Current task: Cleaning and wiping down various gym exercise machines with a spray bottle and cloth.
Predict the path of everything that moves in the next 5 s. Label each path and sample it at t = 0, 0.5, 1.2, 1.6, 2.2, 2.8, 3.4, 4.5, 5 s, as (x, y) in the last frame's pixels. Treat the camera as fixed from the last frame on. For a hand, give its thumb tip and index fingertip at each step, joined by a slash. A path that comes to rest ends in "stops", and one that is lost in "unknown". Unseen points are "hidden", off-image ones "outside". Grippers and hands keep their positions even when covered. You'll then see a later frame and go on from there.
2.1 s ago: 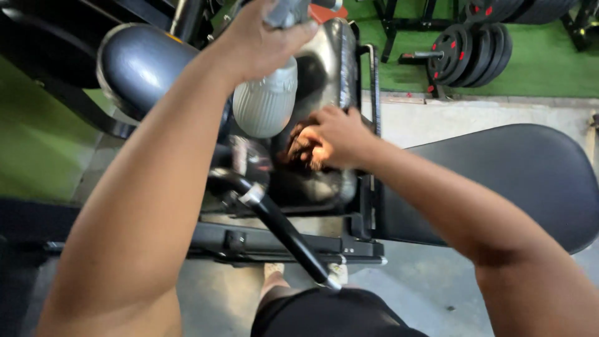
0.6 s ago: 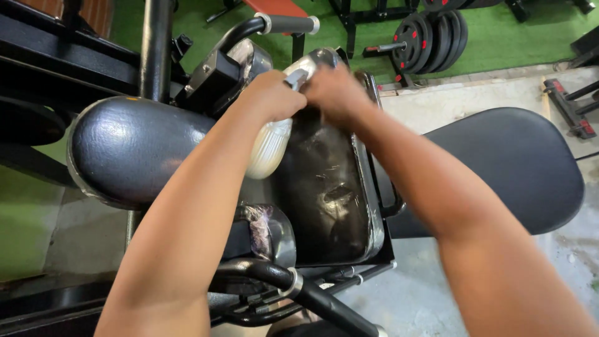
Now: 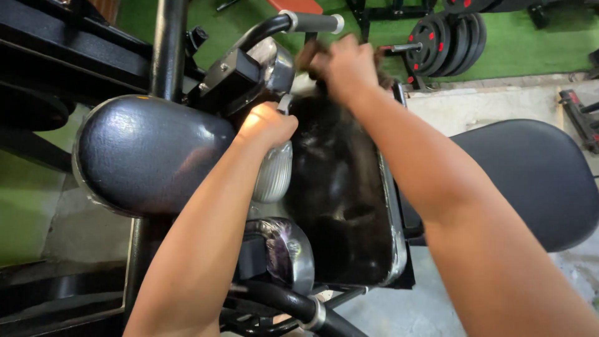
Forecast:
silver ribbed spray bottle: (275, 159) (260, 177) (271, 168) (272, 167) (326, 217) (352, 285) outside outside outside
brown cleaning cloth: (332, 64) (319, 99) (319, 123) (315, 223) (348, 209) (359, 210) (394, 283) outside outside
left hand: (287, 122)/(283, 124) (271, 136)/(261, 139) (284, 130)/(282, 115) (284, 129)/(283, 112) (335, 169)/(328, 155) (370, 252)/(360, 244) outside outside outside
right hand: (328, 73)/(322, 65) (291, 112)/(291, 98) (323, 135)/(320, 132) (284, 207)/(275, 206) (322, 239)/(296, 240) (345, 254)/(328, 241) (409, 291)/(390, 295) outside outside/(539, 333)

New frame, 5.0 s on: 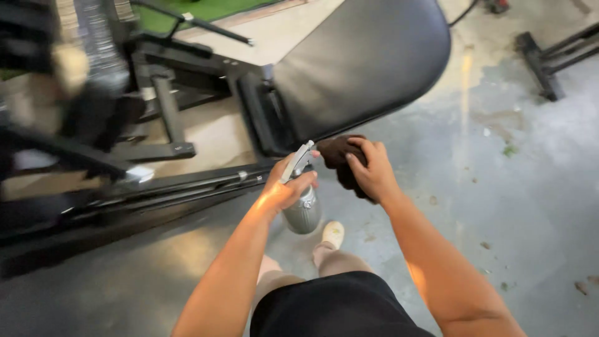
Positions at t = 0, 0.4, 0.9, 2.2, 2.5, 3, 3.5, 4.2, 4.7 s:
silver ribbed spray bottle: (301, 198) (406, 155) (434, 99) (450, 49) (478, 1) (446, 41) (453, 35) (450, 37) (446, 55)
brown cleaning cloth: (346, 161) (443, 136) (465, 49) (451, 4) (464, 4) (445, 4) (445, 1) outside (423, 21)
left hand: (312, 176)/(316, 156) (429, 139)/(427, 118) (453, 86)/(458, 74) (445, 32)/(438, 33) outside (445, 25)/(436, 21) (450, 17)/(440, 20) (450, 18)/(442, 24) (438, 38)/(431, 39)
right hand: (351, 155)/(353, 136) (450, 120)/(441, 117) (488, 53)/(498, 33) outside outside (445, 14)/outside (452, 13)/outside outside (432, 32)/(421, 33)

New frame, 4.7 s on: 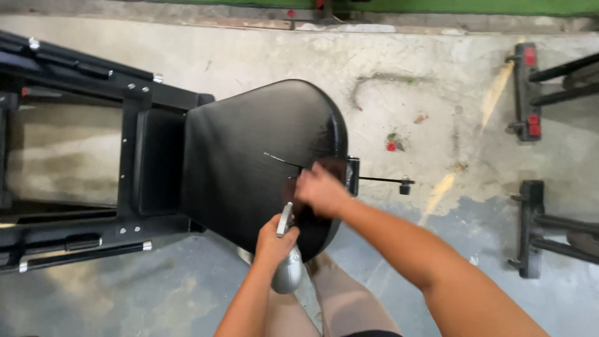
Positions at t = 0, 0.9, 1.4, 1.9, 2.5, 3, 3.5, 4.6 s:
silver ribbed spray bottle: (287, 259) (288, 311) (306, 324) (317, 301) (357, 284) (341, 289) (315, 266) (316, 193)
brown cleaning cloth: (314, 181) (319, 169) (313, 246) (290, 221) (342, 201) (295, 252) (283, 199) (297, 117)
left hand: (295, 228)/(293, 220) (289, 281)/(281, 267) (303, 293)/(299, 281) (305, 274)/(297, 265) (335, 265)/(323, 260) (313, 277)/(304, 271) (291, 242)/(282, 237) (313, 161)/(308, 157)
right hand: (314, 202)/(303, 195) (332, 188)/(326, 166) (330, 260)/(318, 246) (293, 239)/(280, 224) (364, 203)/(347, 214) (299, 242)/(289, 246) (295, 219)/(284, 205) (325, 104)/(304, 95)

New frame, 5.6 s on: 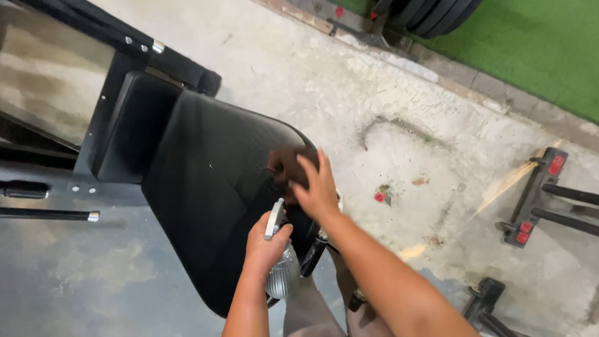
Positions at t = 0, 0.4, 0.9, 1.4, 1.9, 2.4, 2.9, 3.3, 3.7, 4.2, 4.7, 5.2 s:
silver ribbed spray bottle: (282, 264) (289, 267) (299, 308) outside outside outside outside outside outside outside (328, 308) (324, 271)
brown cleaning cloth: (292, 170) (296, 121) (319, 217) (355, 284) (338, 295) (344, 301) (315, 267) (378, 247) (359, 271) (368, 274) (305, 218) (270, 163)
left hand: (290, 226)/(285, 215) (294, 232)/(289, 219) (293, 277)/(284, 263) (306, 334)/(294, 320) (351, 330)/(332, 310) outside/(347, 320) (347, 329)/(337, 316) (366, 323)/(351, 307) (373, 319)/(361, 301) (331, 325)/(317, 309) (302, 278)/(292, 265) (297, 235)/(286, 228)
right hand: (293, 187)/(301, 158) (299, 132)/(307, 126) (310, 235)/(324, 218) (365, 286)/(355, 252) (337, 312)/(330, 288) (347, 311)/(338, 289) (326, 278)/(318, 276) (371, 241)/(370, 233) (360, 261)/(350, 265) (372, 265)/(366, 257) (300, 223)/(297, 194) (285, 173)/(264, 165)

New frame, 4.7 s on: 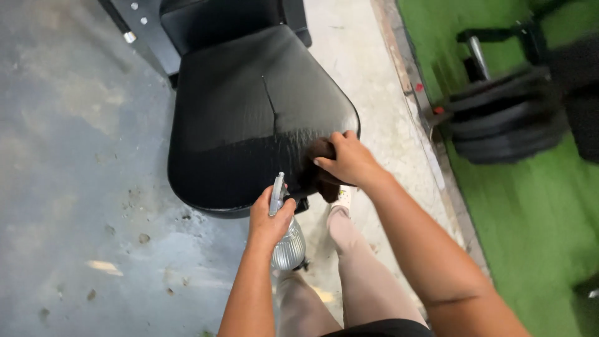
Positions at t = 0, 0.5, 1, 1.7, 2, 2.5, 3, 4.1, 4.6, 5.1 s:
silver ribbed spray bottle: (287, 239) (306, 212) (303, 179) (284, 158) (286, 149) (299, 130) (311, 111) (276, 134) (244, 154) (227, 174)
brown cleaning cloth: (323, 167) (322, 115) (322, 104) (306, 78) (262, 123) (286, 108) (284, 77) (303, 86) (264, 109) (229, 132)
left hand: (290, 200)/(285, 189) (312, 170)/(301, 162) (313, 142)/(307, 137) (289, 128)/(283, 126) (284, 120)/(279, 117) (296, 110)/(278, 106) (312, 80)/(306, 92) (287, 100)/(282, 112) (253, 120)/(252, 132) (233, 137)/(235, 150)
right hand: (319, 166)/(332, 147) (324, 132)/(317, 112) (329, 116)/(323, 98) (308, 93)/(304, 76) (285, 138)/(267, 130) (302, 123)/(288, 110) (293, 89)/(289, 76) (318, 90)/(303, 77) (283, 113)/(263, 106) (248, 144)/(228, 136)

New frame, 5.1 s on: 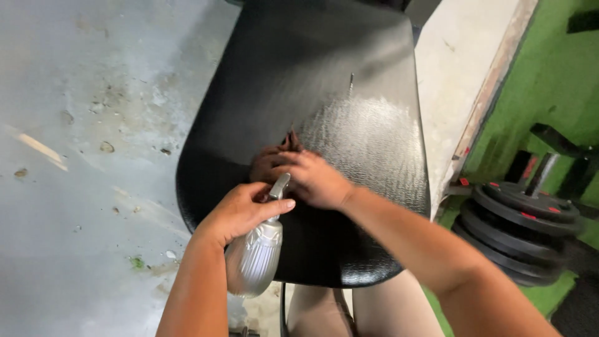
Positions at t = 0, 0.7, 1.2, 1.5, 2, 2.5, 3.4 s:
silver ribbed spray bottle: (258, 243) (215, 237) (201, 249) (189, 267) (271, 219) (349, 184) (401, 128)
brown cleaning cloth: (279, 161) (255, 99) (223, 91) (182, 179) (276, 133) (355, 119) (392, 69)
left hand: (290, 205)/(278, 200) (236, 193)/(231, 189) (218, 204)/(216, 198) (207, 221)/(212, 211) (298, 178)/(285, 176) (377, 147)/(364, 152) (425, 94)/(409, 104)
right hand: (294, 188)/(276, 169) (257, 126)/(248, 101) (228, 116)/(218, 91) (203, 192)/(179, 172) (294, 156)/(280, 131) (366, 140)/(360, 118) (401, 82)/(398, 66)

